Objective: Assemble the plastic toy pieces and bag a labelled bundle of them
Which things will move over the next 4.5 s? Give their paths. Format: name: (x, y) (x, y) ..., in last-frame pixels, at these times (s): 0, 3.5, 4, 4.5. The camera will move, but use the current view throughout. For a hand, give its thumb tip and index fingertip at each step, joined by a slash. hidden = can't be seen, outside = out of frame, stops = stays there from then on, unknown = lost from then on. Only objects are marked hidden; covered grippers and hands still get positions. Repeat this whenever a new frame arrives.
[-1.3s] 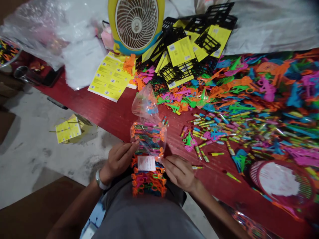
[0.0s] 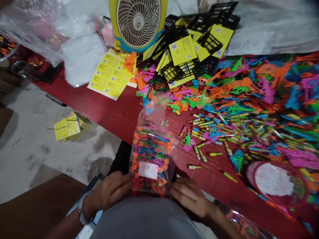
bundle of colourful plastic toys: (151, 163) (205, 204) hidden hidden
clear plastic bag: (153, 147) (206, 203) hidden hidden
left hand: (124, 188)/(133, 183) (228, 199)/(221, 192) (199, 179)/(214, 179) (202, 182)/(215, 180)
right hand: (178, 194)/(165, 190) (223, 211)/(221, 214) unknown

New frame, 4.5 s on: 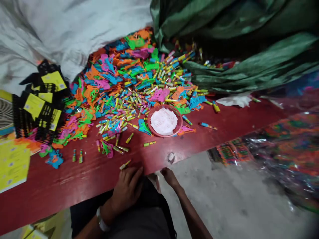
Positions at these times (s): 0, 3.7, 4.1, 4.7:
right hand: (159, 166)/(158, 166) (104, 170)/(104, 158) (102, 170)/(104, 157) (106, 171)/(102, 159)

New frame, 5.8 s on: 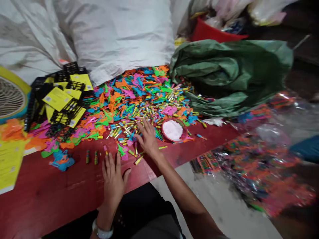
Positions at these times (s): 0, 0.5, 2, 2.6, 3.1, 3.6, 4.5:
small red basket of white labels: (173, 131) (176, 130) (215, 133) stops
left hand: (129, 168)/(118, 154) (129, 166)/(121, 153) (143, 165)/(136, 149) (145, 160)/(137, 145) (141, 159)/(132, 146) (140, 159)/(130, 147) (129, 161)/(113, 151)
right hand: (137, 134)/(137, 123) (184, 129)/(180, 129) (183, 111)/(188, 109) (144, 117)/(148, 114) (176, 107)/(178, 101) (154, 111)/(159, 105) (155, 172)/(155, 153)

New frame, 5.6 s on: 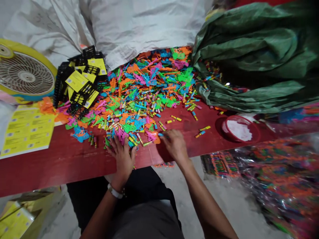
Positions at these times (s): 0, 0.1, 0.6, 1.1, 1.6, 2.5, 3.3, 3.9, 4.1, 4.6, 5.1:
blue plastic toy gun: hidden hidden hidden (151, 119) (183, 121) (186, 121) stops
left hand: (134, 147)/(126, 136) (131, 144)/(124, 134) (120, 119)/(122, 115) unknown
right hand: (161, 135)/(161, 135) (180, 129)/(182, 129) (143, 117)/(137, 115) (151, 128)/(151, 125) (180, 128)/(180, 126) (132, 139)/(132, 135) (145, 141)/(143, 137) (176, 127)/(180, 125) (137, 146)/(136, 145) (127, 145)/(127, 144) (147, 122)/(143, 117)

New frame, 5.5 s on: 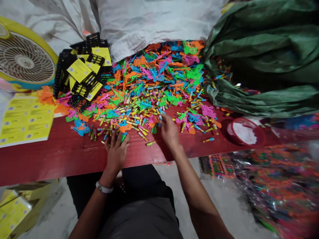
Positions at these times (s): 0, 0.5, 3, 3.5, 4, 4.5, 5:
handful of colourful toy pieces: hidden hidden (139, 68) (110, 66) (118, 74) stops
left hand: (126, 144)/(129, 136) (121, 143)/(121, 136) unknown
right hand: (159, 120)/(155, 117) (156, 125)/(151, 122) (154, 63)/(157, 60) (114, 64)/(115, 55) (136, 69)/(137, 68) (134, 110)/(131, 109) (133, 140)/(134, 139)

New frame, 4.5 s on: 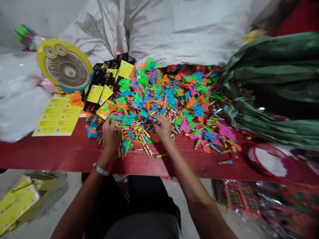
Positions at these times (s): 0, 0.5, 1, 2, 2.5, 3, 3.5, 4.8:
blue plastic toy pieces: hidden (139, 146) (137, 149) (134, 153) (135, 156) (135, 157) (151, 163) (132, 154)
left hand: (121, 126)/(118, 117) (138, 144)/(138, 142) (141, 150)/(139, 148) (135, 151)/(133, 150) (136, 152)/(133, 152) (137, 154)/(134, 154) (158, 159)/(153, 164) (138, 148)/(137, 148)
right hand: (152, 120)/(149, 118) (149, 147)/(149, 147) (144, 148)/(144, 146) (142, 155)/(142, 153) (143, 153)/(141, 149) (142, 154)/(139, 152) (159, 164)/(155, 162) (144, 156)/(144, 151)

